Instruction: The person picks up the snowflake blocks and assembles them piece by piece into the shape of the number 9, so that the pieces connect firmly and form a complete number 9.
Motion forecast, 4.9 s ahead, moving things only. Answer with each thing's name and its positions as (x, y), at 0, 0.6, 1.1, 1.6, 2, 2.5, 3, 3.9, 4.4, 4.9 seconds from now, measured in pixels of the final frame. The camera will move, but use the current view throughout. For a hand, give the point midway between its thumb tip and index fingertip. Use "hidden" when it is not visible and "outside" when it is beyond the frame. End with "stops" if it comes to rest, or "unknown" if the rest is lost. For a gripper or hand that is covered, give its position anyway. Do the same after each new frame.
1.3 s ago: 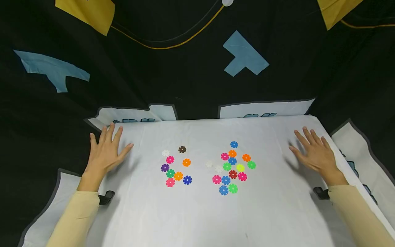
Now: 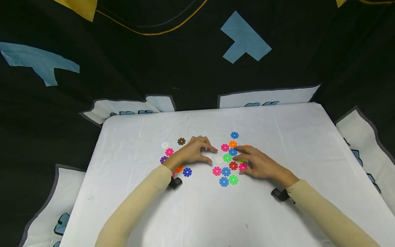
white snowflake block: (218, 161) (220, 161) (212, 162) (204, 161) (213, 160) (214, 162) (214, 162) (217, 165) (216, 166) (216, 171)
red snowflake block: (233, 165) (233, 165) (233, 164) (236, 164) (228, 159) (224, 161) (224, 161) (223, 162) (223, 164) (223, 170)
left hand: (210, 158) (214, 161) (206, 162) (199, 161) (207, 161) (207, 162) (209, 163) (212, 165) (211, 165) (214, 169)
right hand: (231, 167) (229, 165) (227, 166) (229, 165) (223, 160) (219, 164) (217, 164) (218, 164) (221, 167) (220, 170)

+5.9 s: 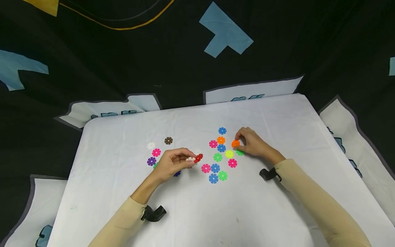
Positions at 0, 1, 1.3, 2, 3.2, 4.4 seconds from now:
orange snowflake block: (235, 143) (214, 155) (214, 156) (214, 156) (205, 157) (207, 153)
left hand: (190, 161) (197, 155) (199, 157) (201, 157) (193, 155) (197, 154)
right hand: (230, 145) (208, 156) (207, 157) (207, 159) (221, 145) (220, 147)

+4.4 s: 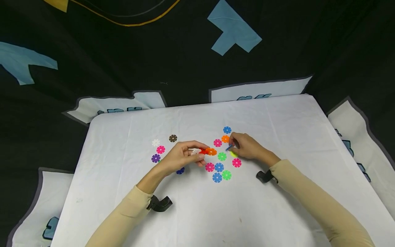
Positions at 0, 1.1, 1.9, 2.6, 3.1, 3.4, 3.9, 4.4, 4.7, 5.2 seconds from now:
white snowflake block: (196, 152) (194, 154) (197, 155) (197, 156) hidden hidden hidden (199, 168) (198, 167) (196, 166)
red snowflake block: (204, 152) (201, 154) (208, 150) (204, 155) (204, 153) (203, 155) (203, 158) (200, 159) (201, 160) (197, 154)
orange snowflake block: (212, 152) (209, 153) (212, 154) (213, 155) (212, 154) (211, 157) (212, 161) (205, 155) (209, 157) (205, 153)
blue snowflake block: (230, 148) (232, 143) (221, 152) (223, 152) (222, 152) (221, 154) (219, 157) (213, 149) (216, 152) (213, 149)
orange snowflake block: (225, 139) (225, 139) (225, 139) (225, 139) (225, 139) (225, 139) (225, 139) (225, 139) (233, 144) (240, 142)
left hand: (201, 153) (200, 155) (204, 155) (206, 156) (207, 154) (207, 156) (206, 159) (204, 155) stops
right hand: (225, 147) (224, 145) (215, 152) (217, 152) (215, 153) (214, 155) (212, 159) (226, 142) (224, 147) (230, 144)

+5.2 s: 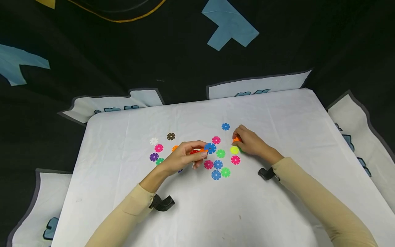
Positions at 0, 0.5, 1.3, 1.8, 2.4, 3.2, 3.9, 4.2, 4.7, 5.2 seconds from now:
white snowflake block: (193, 165) (192, 163) (194, 165) (193, 169) (192, 168) (193, 171) (192, 172) (187, 169) (193, 171) (194, 172)
red snowflake block: (194, 152) (193, 150) (199, 160) (194, 155) (193, 154) (195, 157) (193, 158) (187, 155) (194, 156) (196, 158)
orange snowflake block: (236, 140) (229, 147) (221, 148) (219, 150) (217, 150) (219, 153) stops
left hand: (204, 154) (206, 146) (206, 146) (206, 151) (207, 150) (209, 154) (207, 153) (202, 151) (208, 152) (209, 154)
right hand: (228, 141) (220, 144) (214, 149) (213, 153) (211, 153) (214, 157) stops

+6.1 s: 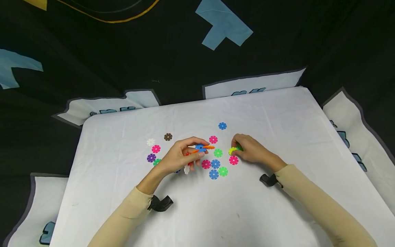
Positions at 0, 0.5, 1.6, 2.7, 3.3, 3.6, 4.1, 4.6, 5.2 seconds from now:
white snowflake block: (186, 169) hidden hidden hidden (188, 170) (188, 172) (193, 171) (205, 170) (213, 171)
red snowflake block: (187, 155) (187, 152) (187, 154) hidden (188, 163) (187, 165) (191, 163) (199, 165) (206, 166)
orange snowflake block: (194, 152) hidden (192, 154) hidden hidden hidden (193, 159) (199, 162) (204, 163)
blue snowflake block: (201, 148) (198, 149) (198, 152) (192, 148) (194, 149) (193, 150) (195, 148) (199, 156) (200, 157)
orange snowflake block: (209, 148) (208, 152) (209, 153) (201, 147) (203, 149) (203, 149) (204, 147) (202, 151) (204, 153)
yellow snowflake block: (233, 151) (221, 149) (220, 152) (209, 145) (210, 147) (209, 147) (211, 145) (207, 146) (208, 147)
light green snowflake block: (239, 148) (239, 148) hidden hidden (243, 151) (241, 149) (222, 146) (219, 145) (218, 145)
right hand: (227, 151) (215, 152) (212, 156) (223, 143) (237, 152) (234, 149) (217, 146) (213, 144) (213, 143)

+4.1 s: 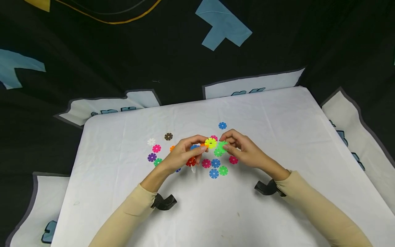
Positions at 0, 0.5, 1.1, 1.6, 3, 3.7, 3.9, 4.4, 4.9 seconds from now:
white snowflake block: (193, 169) (205, 169) (213, 170) (210, 166) (202, 163) (200, 165) (199, 165) (198, 166) hidden
red snowflake block: (191, 162) (199, 164) (206, 165) (205, 164) (197, 160) hidden hidden hidden hidden
orange snowflake block: (193, 158) (199, 161) (204, 162) (203, 161) hidden hidden hidden hidden hidden
blue snowflake block: (195, 148) (199, 155) (200, 156) (200, 155) hidden hidden hidden hidden hidden
orange snowflake block: (204, 146) (202, 151) (204, 152) (204, 153) (201, 156) (197, 157) (187, 156) (191, 155) (194, 158)
yellow snowflake block: (210, 143) (207, 144) (208, 145) (208, 146) (208, 149) (204, 157) (189, 158) (193, 154) (197, 155)
light green snowflake block: (222, 145) (218, 144) (218, 144) (218, 144) (217, 149) (213, 156) (197, 155) (201, 153) (206, 155)
pink snowflake block: (233, 160) (233, 160) (233, 160) (233, 160) (233, 160) (233, 160) (233, 160) (234, 158) (227, 153)
left hand: (204, 146) (203, 145) (201, 145) (202, 145) (202, 151) (202, 155) (199, 156) (201, 156) (204, 157)
right hand: (217, 145) (213, 143) (213, 142) (213, 142) (211, 148) (213, 155) (226, 155) (229, 158) (223, 156)

